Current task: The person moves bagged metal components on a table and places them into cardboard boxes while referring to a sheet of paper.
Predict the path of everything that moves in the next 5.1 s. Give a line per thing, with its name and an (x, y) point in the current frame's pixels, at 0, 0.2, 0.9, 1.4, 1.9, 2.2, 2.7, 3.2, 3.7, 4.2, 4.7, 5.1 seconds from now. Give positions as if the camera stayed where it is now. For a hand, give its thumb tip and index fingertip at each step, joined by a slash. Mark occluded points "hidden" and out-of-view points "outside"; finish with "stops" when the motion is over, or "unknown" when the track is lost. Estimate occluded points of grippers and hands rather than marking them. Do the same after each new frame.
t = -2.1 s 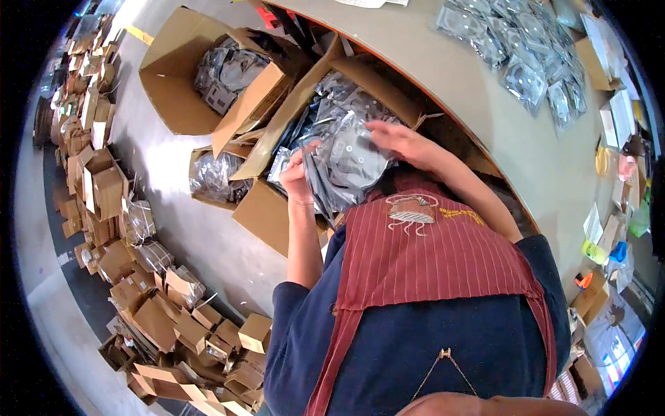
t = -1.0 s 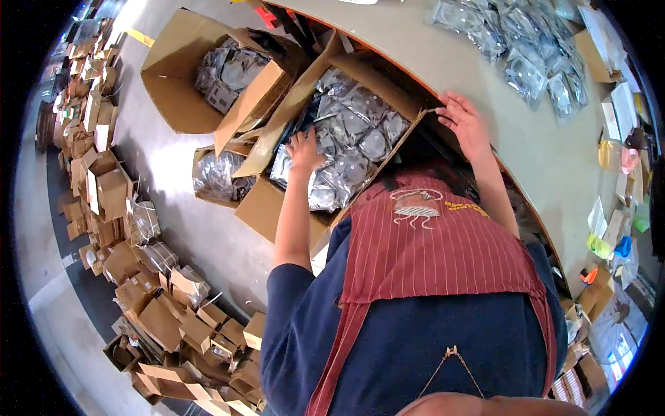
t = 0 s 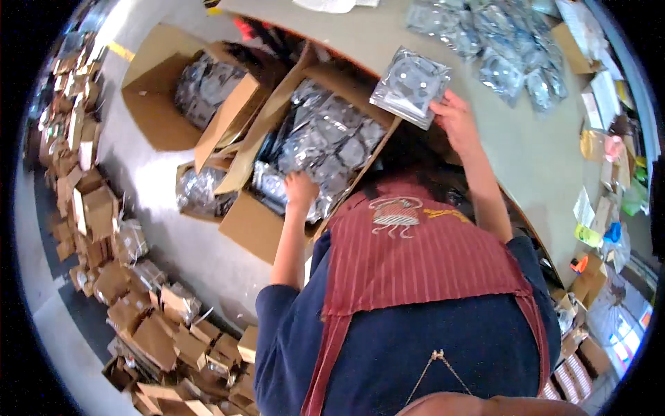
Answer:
bagged metal component: (412, 87) (477, 55) hidden hidden hidden hidden hidden hidden hidden hidden hidden hidden
bagged metal component: (310, 179) (305, 155) (339, 161) (465, 35) (465, 35) (465, 35) hidden hidden hidden hidden hidden hidden
bagged metal component: (270, 184) (270, 184) (270, 184) (268, 179) (332, 165) (356, 117) hidden hidden hidden hidden hidden hidden
bagged metal component: hidden hidden hidden hidden hidden hidden (299, 193) (314, 174) (453, 31) (453, 31) hidden hidden
bagged metal component: hidden hidden hidden hidden hidden hidden hidden hidden (306, 201) (309, 194) (408, 57) hidden
left hand: (316, 183)/(303, 176) (320, 182)/(309, 175) (303, 156)/(311, 153) (287, 181)/(266, 182) (337, 175)/(320, 152) (324, 175)/(322, 162) (304, 183)/(287, 187) (309, 191)/(306, 196) (302, 210)/(290, 207) (306, 202)/(302, 199) (303, 182)/(299, 185) (302, 172)/(301, 173)
right hand: (432, 100)/(427, 90) (472, 90)/(470, 74) (364, 145)/(363, 143) (416, 106)/(407, 98) (349, 157)/(344, 153) (369, 144)/(360, 132) (431, 100)/(423, 76) (365, 156)/(358, 152) (452, 80)/(447, 70) (368, 142)/(360, 141) (426, 89)/(421, 83) (394, 126)/(383, 120)

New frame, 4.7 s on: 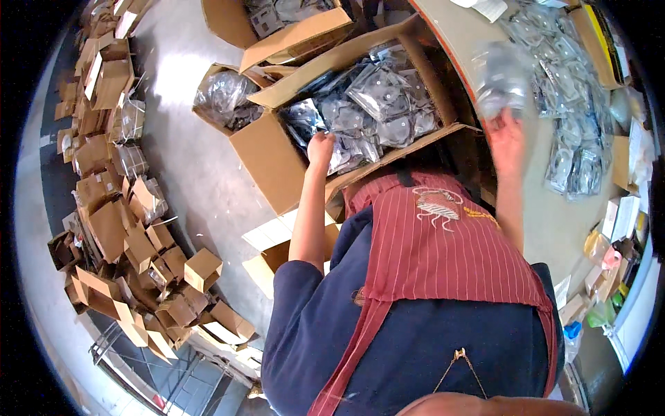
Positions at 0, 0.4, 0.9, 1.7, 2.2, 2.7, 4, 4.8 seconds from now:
bagged metal component: (343, 152) (354, 144) (392, 126) hidden hidden hidden hidden hidden
bagged metal component: hidden hidden hidden (384, 91) (449, 140) (576, 130) hidden hidden
bagged metal component: hidden hidden hidden hidden hidden (384, 95) (559, 150) hidden
bagged metal component: hidden hidden hidden hidden hidden hidden (421, 133) (548, 151)
left hand: (336, 132)/(330, 134) (340, 123)/(338, 124) (353, 122)/(356, 127) (368, 98)/(369, 107) (427, 154)/(429, 154) (387, 109)/(384, 119) (391, 112)/(386, 111) (403, 93)/(405, 98)
right hand: (502, 115)/(499, 108) (459, 128)/(451, 117) (416, 121)/(411, 123) (451, 141)/(443, 134) (471, 141)/(457, 141) (475, 149)/(468, 138) (449, 144)/(437, 136) (528, 191)/(535, 183)

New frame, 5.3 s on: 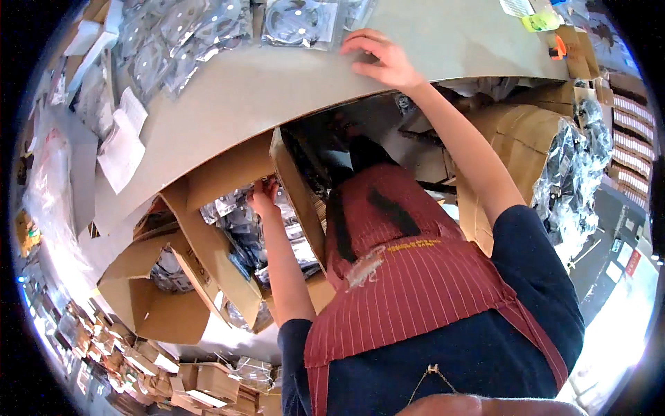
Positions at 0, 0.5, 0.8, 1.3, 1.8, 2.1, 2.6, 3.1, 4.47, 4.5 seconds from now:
bagged metal component: (405, 103) (405, 103) (405, 103) (405, 103) (405, 103) (404, 97) (410, 108) (413, 112) (414, 130) (419, 131)
left hand: (256, 177)/(259, 178) (272, 183)/(274, 192) (300, 173)/(297, 182) (316, 157)/(309, 163) (322, 138)/(316, 142) (324, 133)/(317, 137) (319, 142)/(312, 145) (319, 143)/(313, 145) (311, 165)/(306, 166) (311, 166)/(306, 166)
right hand: (358, 63)/(347, 51) (358, 47)/(354, 45) (360, 77)/(358, 72) (368, 130)/(367, 121) (400, 120)/(402, 115) (398, 118)/(399, 114) (393, 121)/(394, 117) (395, 121)/(396, 118) (400, 144)/(410, 143) (405, 147)/(416, 145)

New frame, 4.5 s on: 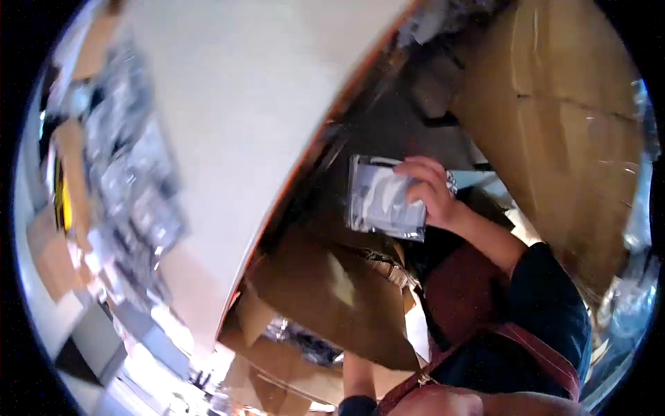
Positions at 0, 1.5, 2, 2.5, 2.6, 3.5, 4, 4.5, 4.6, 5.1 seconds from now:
bagged metal component: (388, 198) (145, 283) (124, 258) (124, 258) (124, 258) (124, 258) (124, 258) (142, 196) (133, 166) (120, 184)
white sticker sheet: hidden (153, 333) (151, 376) (156, 385) (156, 377) (175, 358) (185, 356) (187, 325) (188, 323) (170, 365)
white printed paper sheet: (168, 326) (168, 326) (168, 326) (168, 326) (168, 326) (168, 326) (168, 326) (168, 310) (170, 312) (154, 321)
left hand: (332, 253)/(330, 252) (175, 303)/(172, 313) (166, 329)/(158, 312) (167, 337)/(161, 314) (173, 331)/(167, 306) (206, 313)/(198, 296) (182, 317)/(185, 312) (171, 284)/(176, 296) (173, 287)/(178, 296) (166, 328)/(168, 326)
right hand: (405, 198)/(415, 192) (166, 209)/(156, 214) (136, 324)/(129, 325) (153, 320)/(145, 318) (159, 311)/(154, 307) (218, 205)/(205, 203) (270, 216)/(225, 206) (237, 172)/(218, 144) (216, 135)/(219, 121) (217, 161)/(170, 139)

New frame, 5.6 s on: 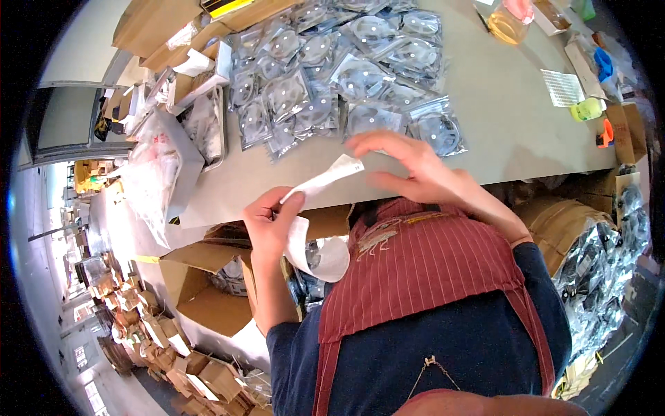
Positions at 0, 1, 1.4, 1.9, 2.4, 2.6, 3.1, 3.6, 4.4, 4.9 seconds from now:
white sticker sheet: (317, 255) (333, 241) (340, 247) (362, 236) (323, 213) (347, 177) (370, 178) outside hidden hidden
white printed paper sheet: (324, 178) (371, 168) (366, 162) (399, 123) (367, 124) (356, 164) (375, 173) outside hidden hidden
left hand: (297, 196)/(297, 192) (337, 172)/(337, 181) (337, 163)/(338, 164) (383, 170)/(380, 160) (305, 104)/(323, 107) (305, 99)/(316, 102) (328, 119)/(329, 119) (259, 170)/(247, 166) (264, 165)/(247, 159) (287, 138)/(263, 126)
right hand: (375, 177)/(363, 154) (449, 133)/(451, 128) (463, 121)/(461, 111) (443, 109)/(406, 100) (398, 138)/(384, 123) (374, 157)/(363, 150) (383, 180)/(367, 164) outside (330, 36)/(311, 21) (448, 157)/(456, 115)

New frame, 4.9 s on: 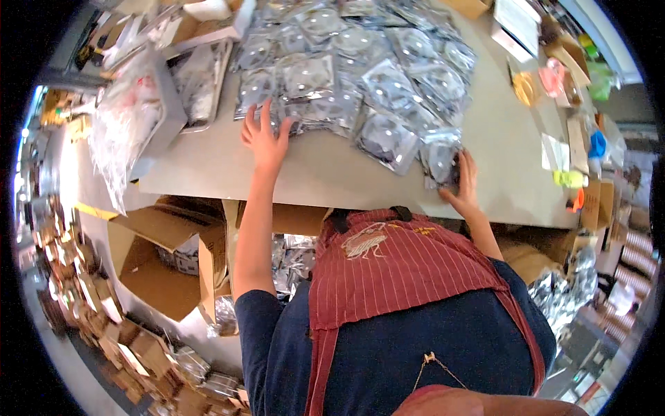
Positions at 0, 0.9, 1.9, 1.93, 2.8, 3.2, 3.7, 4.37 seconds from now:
bagged metal component: hidden (296, 175) (310, 146) (309, 164) hidden hidden hidden hidden
bagged metal component: hidden (281, 123) (281, 123) (281, 123) (302, 248) (311, 270) (311, 270) hidden
bagged metal component: hidden (250, 107) (250, 107) (250, 107) (250, 107) (254, 132) hidden hidden
bagged metal component: hidden hidden (374, 135) (374, 135) (374, 135) (377, 136) (380, 137) (292, 264)
left hand: (291, 121)/(269, 100) (310, 196)/(306, 174) (311, 277)/(296, 284) (310, 277)/(295, 283) (297, 296)/(300, 292) (301, 295)/(303, 297) (302, 293)/(298, 301) (301, 291)/(303, 298)
right hand: (443, 185)/(463, 151) (371, 192)/(372, 157) (313, 180)/(290, 162) (313, 190)/(290, 173) (296, 236)/(265, 224) (265, 144)/(248, 127) (356, 130)/(344, 103) (296, 238)/(268, 220)

